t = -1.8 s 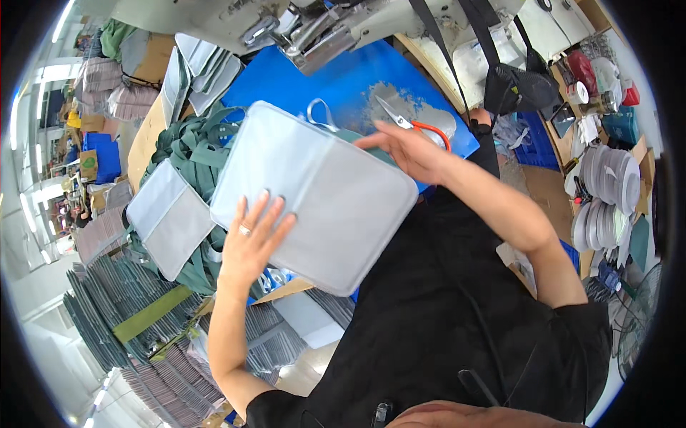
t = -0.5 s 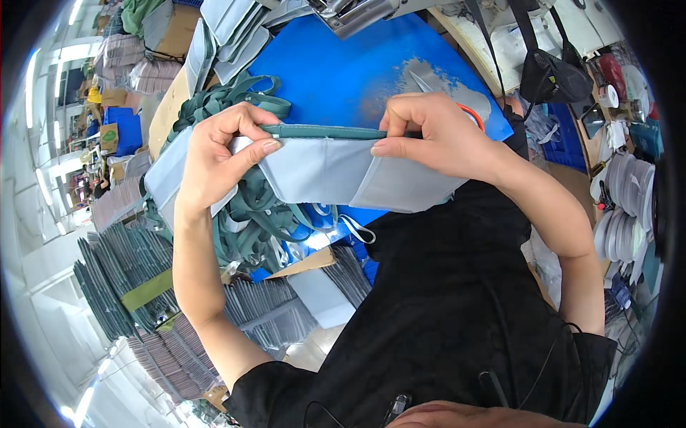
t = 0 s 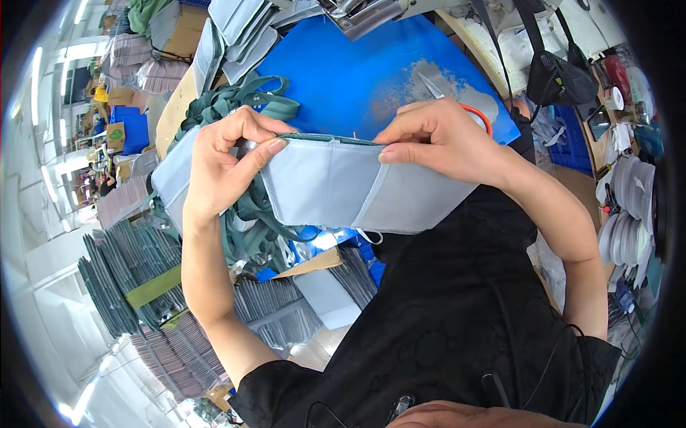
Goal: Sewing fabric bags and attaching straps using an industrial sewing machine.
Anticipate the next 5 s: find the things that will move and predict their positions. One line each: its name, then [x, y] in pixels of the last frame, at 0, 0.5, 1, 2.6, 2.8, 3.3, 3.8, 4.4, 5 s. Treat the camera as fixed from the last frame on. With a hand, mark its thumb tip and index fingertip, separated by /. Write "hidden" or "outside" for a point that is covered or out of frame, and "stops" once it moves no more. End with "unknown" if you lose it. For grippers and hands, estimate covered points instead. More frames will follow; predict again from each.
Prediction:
grey and green bag panel with mesh pocket: [359, 184] [358, 189] [345, 160] [294, 70] [278, 56] [244, 42] [262, 65] [332, 78] [270, 53]
green zipper strip: [327, 138] [327, 142] [314, 78] [390, 111] [385, 101] [367, 77] [366, 76] [361, 63] [377, 88]
left hand: [280, 148]/[269, 149] [279, 150]/[270, 154] [282, 70]/[268, 76] [295, 145]/[343, 88] [279, 115]/[336, 61] [272, 75]/[312, 40] [325, 76]/[325, 38] [360, 150]/[356, 96] [279, 96]/[331, 51]
right hand: [384, 161]/[378, 146] [383, 165]/[389, 160] [367, 119]/[377, 127] [372, 85]/[357, 66] [355, 65]/[340, 51] [347, 50]/[338, 46] [348, 49]/[339, 44] [370, 80]/[353, 62] [360, 60]/[345, 43]

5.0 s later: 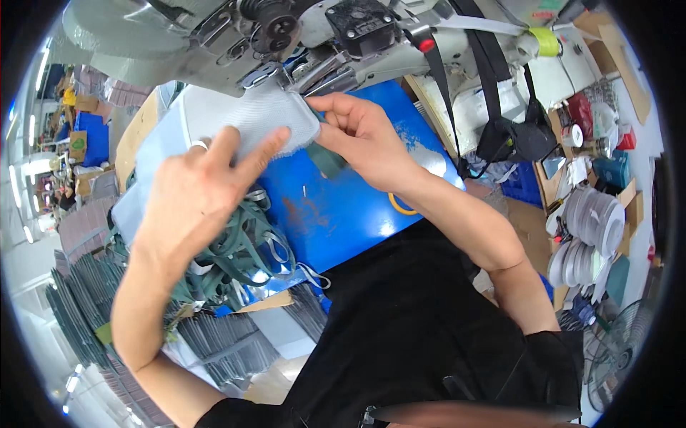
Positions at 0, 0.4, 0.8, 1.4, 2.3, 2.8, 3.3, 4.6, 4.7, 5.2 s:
grey and green bag panel with mesh pocket: [225, 123] [195, 106] [216, 133] [301, 176] [225, 130] [216, 104] [237, 132] [275, 146] [277, 145] [276, 132]
green zipper strip: [326, 159] [316, 153] [326, 167] [339, 181] [312, 197] [299, 155] [348, 187] [324, 129] [317, 120] [326, 138]
left hand: [233, 171]/[283, 128] [231, 145]/[262, 106] [281, 143]/[278, 116] [332, 249]/[315, 210] [218, 195]/[277, 146] [210, 147]/[253, 107] [293, 151]/[284, 127] [277, 201]/[275, 165] [275, 210]/[285, 164] [288, 196]/[312, 146]
right hand: [311, 132]/[299, 109] [304, 118]/[299, 107] [301, 123]/[295, 109] [333, 175]/[315, 145] [318, 153]/[301, 127] [297, 118]/[292, 109] [302, 117]/[292, 108] [336, 146]/[324, 99] [337, 151]/[326, 110] [333, 172]/[318, 158]

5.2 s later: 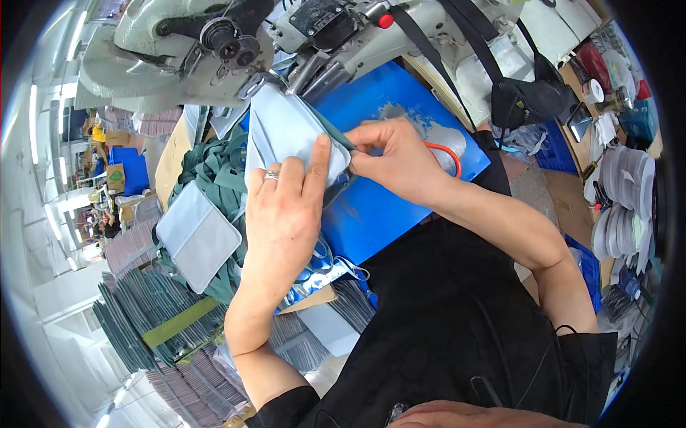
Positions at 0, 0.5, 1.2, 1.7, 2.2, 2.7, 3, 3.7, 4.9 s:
grey and green bag panel with mesh pocket: [287, 134] [282, 122] [265, 149] [270, 191] [290, 179] [351, 173] [341, 170] [323, 177] [301, 181]
green zipper strip: [336, 132] [310, 123] [300, 140] [302, 116] [306, 108] [310, 106] [317, 119] hidden hidden
left hand: [307, 190]/[319, 140] [280, 152]/[281, 103] [258, 155]/[288, 115] [268, 144]/[275, 109] [284, 144]/[283, 106] [319, 123]/[306, 115] [308, 129]/[297, 105] [286, 144]/[277, 116] [247, 200]/[228, 177]
right hand: [348, 162]/[331, 152] [307, 126]/[303, 127] [306, 127]/[300, 114] [302, 114]/[303, 112] [306, 113]/[306, 111] [316, 108]/[309, 111] [330, 139]/[319, 120] [310, 108]/[298, 113] [354, 158]/[339, 155]

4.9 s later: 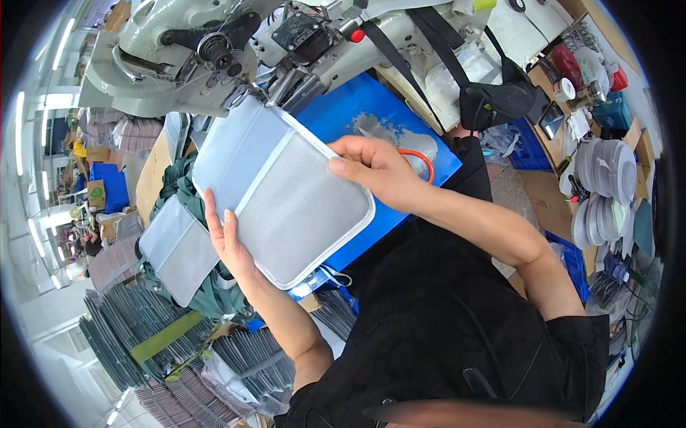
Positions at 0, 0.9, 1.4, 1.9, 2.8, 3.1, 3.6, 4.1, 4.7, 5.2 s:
grey and green bag panel with mesh pocket: [281, 190] [236, 163] [236, 148] [225, 195] [228, 205] [264, 206] [349, 222] [356, 222] stops
green zipper strip: hidden [296, 180] [301, 161] [292, 187] hidden hidden [368, 255] [374, 259] [371, 265] [381, 259]
scissors with red and yellow handles: [413, 158] [413, 158] [413, 158] [413, 158] [317, 172] [401, 158] [376, 133] stops
left hand: [229, 211]/[211, 190] [193, 169]/[177, 152] [187, 155]/[173, 145] [214, 225]/[208, 217] [214, 246]/[206, 237] [289, 278]/[279, 257] [333, 276]/[319, 276] [332, 274]/[326, 275] [336, 212]/[322, 198] [344, 214]/[311, 203]
right hand: [331, 165]/[316, 163] [291, 118]/[281, 121] unknown

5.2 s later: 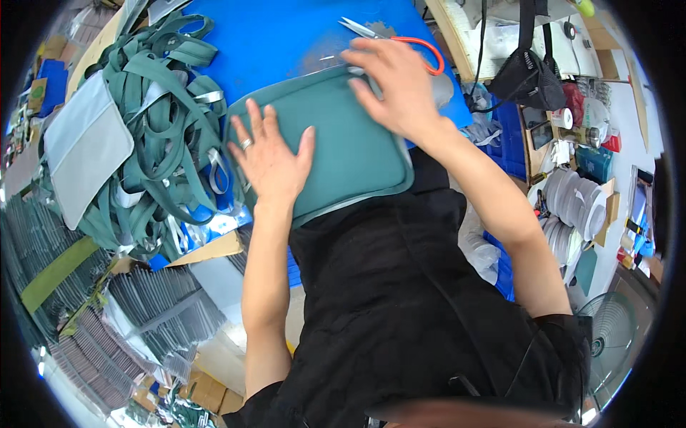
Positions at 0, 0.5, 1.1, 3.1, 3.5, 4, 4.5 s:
grey and green bag panel with mesh pocket: [322, 144] [318, 145] [325, 153] [229, 158] [229, 158] [284, 126] [282, 192]
plain grey lining panel: hidden hidden hidden [275, 239] [329, 180] [319, 180] [319, 217]
left hand: [306, 131]/[268, 105] [298, 134]/[261, 108] [290, 208]/[283, 184] [159, 211]/[172, 204] [243, 138]/[241, 136] [237, 167]/[232, 162] [251, 222]/[234, 229]
right hand: [357, 87]/[350, 59] [375, 150]/[373, 128] [308, 89]/[313, 79] [263, 172]/[273, 153] [332, 113]/[341, 105] [359, 119]/[361, 108] [390, 154]/[406, 141]

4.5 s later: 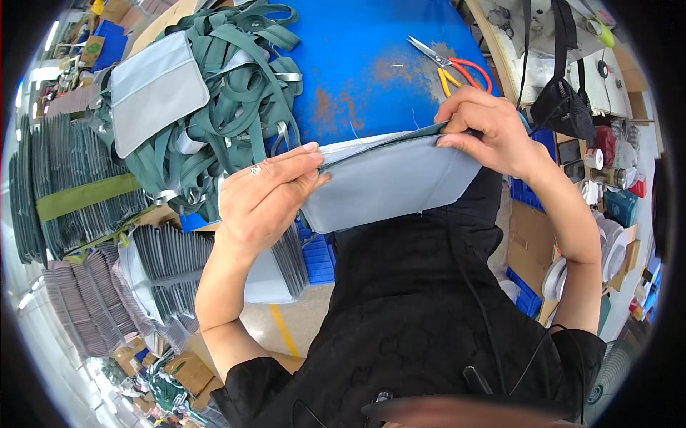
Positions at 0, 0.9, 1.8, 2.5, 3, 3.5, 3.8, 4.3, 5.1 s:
grey and green bag panel with mesh pocket: [364, 143] [379, 112] hidden hidden hidden outside hidden hidden hidden
green zipper strip: hidden hidden hidden hidden [407, 51] [406, 25] [415, 18] [403, 19] [385, 22]
plain grey lining panel: [381, 184] [397, 177] [353, 45] [349, 23] outside outside outside outside outside
left hand: [321, 176]/[306, 177] [293, 134]/[275, 143] outside outside outside outside [406, 7]/outside outside outside
right hand: [444, 146]/[457, 137] [460, 138]/[474, 125] [424, 11]/[416, 26] outside outside [409, 9]/[412, 3] [411, 10]/[403, 6] outside outside

